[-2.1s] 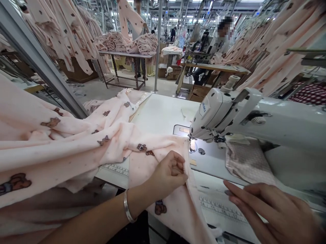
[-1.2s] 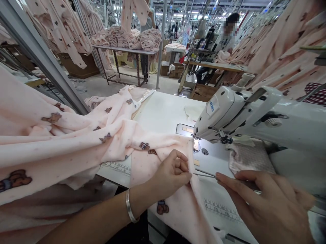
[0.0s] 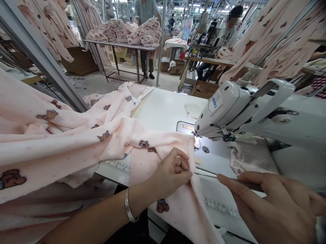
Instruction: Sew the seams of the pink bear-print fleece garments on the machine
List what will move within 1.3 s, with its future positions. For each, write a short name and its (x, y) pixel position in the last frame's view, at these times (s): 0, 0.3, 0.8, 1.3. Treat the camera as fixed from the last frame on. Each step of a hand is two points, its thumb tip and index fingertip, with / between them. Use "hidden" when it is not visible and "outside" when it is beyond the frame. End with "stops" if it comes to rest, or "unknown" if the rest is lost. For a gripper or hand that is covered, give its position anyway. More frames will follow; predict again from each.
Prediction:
right hand: (236, 181)/(222, 178) (236, 181)/(221, 177) (229, 181)/(223, 177) (231, 180)/(223, 178)

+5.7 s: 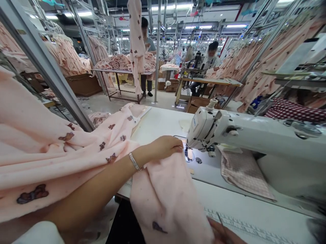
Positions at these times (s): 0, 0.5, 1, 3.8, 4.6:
pink bear-print fleece garment: (110, 156) (111, 157) (109, 160) (113, 163) (119, 166)
left hand: (181, 149)/(181, 152) (185, 151)/(185, 154) (205, 208)/(197, 192) (174, 152)/(177, 153) (181, 173)/(185, 166)

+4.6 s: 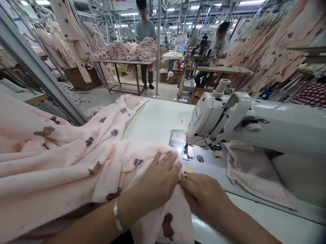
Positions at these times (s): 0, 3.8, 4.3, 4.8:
pink bear-print fleece garment: (104, 166) (122, 141) (119, 142) (120, 148)
left hand: (177, 174)/(183, 166) (186, 151)/(183, 155) (179, 148)/(183, 142) (183, 139)/(183, 136)
right hand: (184, 186)/(180, 189) (205, 148)/(205, 149) (195, 174)/(192, 178) (189, 171)/(184, 165)

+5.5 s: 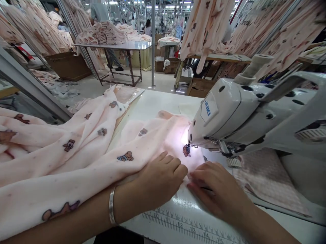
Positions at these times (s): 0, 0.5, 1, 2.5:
pink bear-print fleece garment: (110, 163) (110, 164) (114, 150) (115, 153)
left hand: (177, 178)/(178, 181) (186, 184)/(179, 184) (183, 158)/(183, 154) (187, 161)/(184, 165)
right hand: (191, 182)/(192, 180) (191, 189)/(188, 190) (211, 161)/(210, 158) (200, 166)/(197, 158)

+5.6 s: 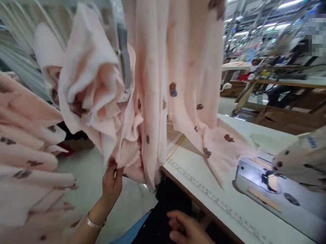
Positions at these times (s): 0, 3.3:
pink bear-print fleece garment: (99, 108) (131, 125)
left hand: (121, 167)/(122, 167) (142, 76)/(125, 20)

